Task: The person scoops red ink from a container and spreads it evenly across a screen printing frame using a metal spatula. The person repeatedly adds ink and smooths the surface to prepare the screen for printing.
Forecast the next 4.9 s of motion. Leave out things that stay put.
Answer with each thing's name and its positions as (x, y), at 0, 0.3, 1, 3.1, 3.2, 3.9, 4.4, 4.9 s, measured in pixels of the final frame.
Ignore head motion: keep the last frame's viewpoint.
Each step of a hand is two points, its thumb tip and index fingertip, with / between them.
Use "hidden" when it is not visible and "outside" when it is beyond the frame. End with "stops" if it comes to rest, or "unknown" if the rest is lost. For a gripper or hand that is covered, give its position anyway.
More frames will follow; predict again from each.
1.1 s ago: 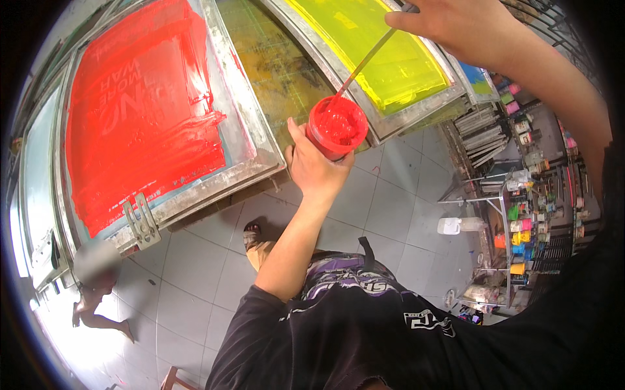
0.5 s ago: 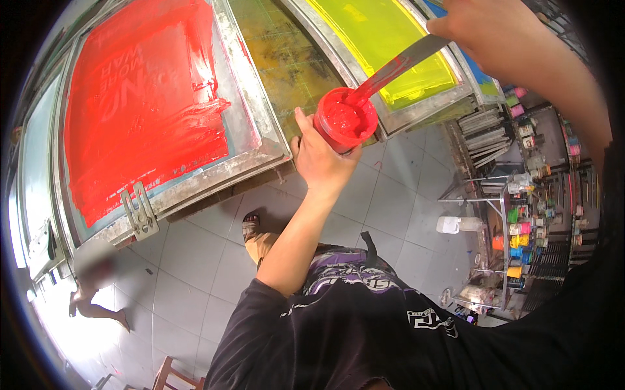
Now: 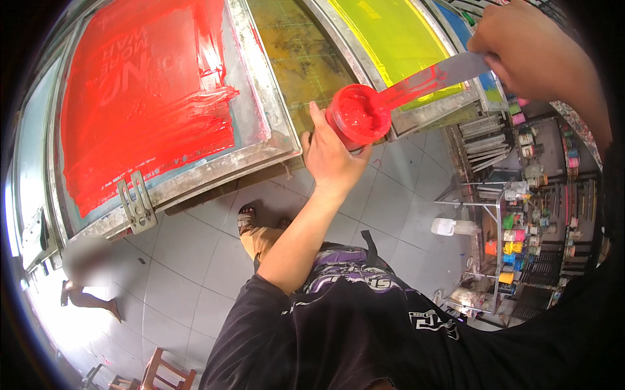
long metal spatula: (437, 76) (443, 90) (444, 109) (413, 150) (412, 149) (409, 159) (423, 164) (449, 169)
left hand: (365, 142)/(311, 102) (367, 144)/(313, 103) (371, 144)/(317, 104) (356, 145)/(299, 106) (357, 145)/(299, 106) (360, 172)/(301, 122) (355, 149)/(295, 106) (356, 166)/(303, 126)
right hand: (508, 67)/(498, 58) (505, 65)/(498, 57) (502, 77)/(506, 89) (455, 191)/(452, 167) (452, 190)/(450, 167) (428, 198)/(422, 182) (460, 215)/(458, 186) (464, 228)/(471, 198)

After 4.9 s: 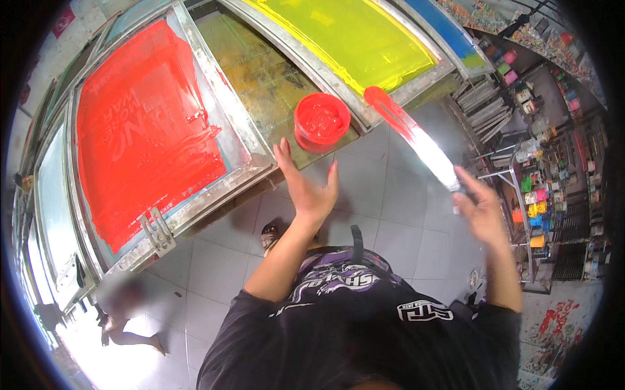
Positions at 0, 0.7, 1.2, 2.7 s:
long metal spatula: (422, 144) (250, 154) (138, 155) (155, 110)
left hand: (333, 166)/(274, 144) (210, 256)/(161, 270) (95, 263)/(74, 276) (93, 243)/(74, 246)
right hand: (453, 198)/(452, 166) (281, 196)/(267, 163) (170, 199)/(172, 161) (159, 130)/(167, 116)

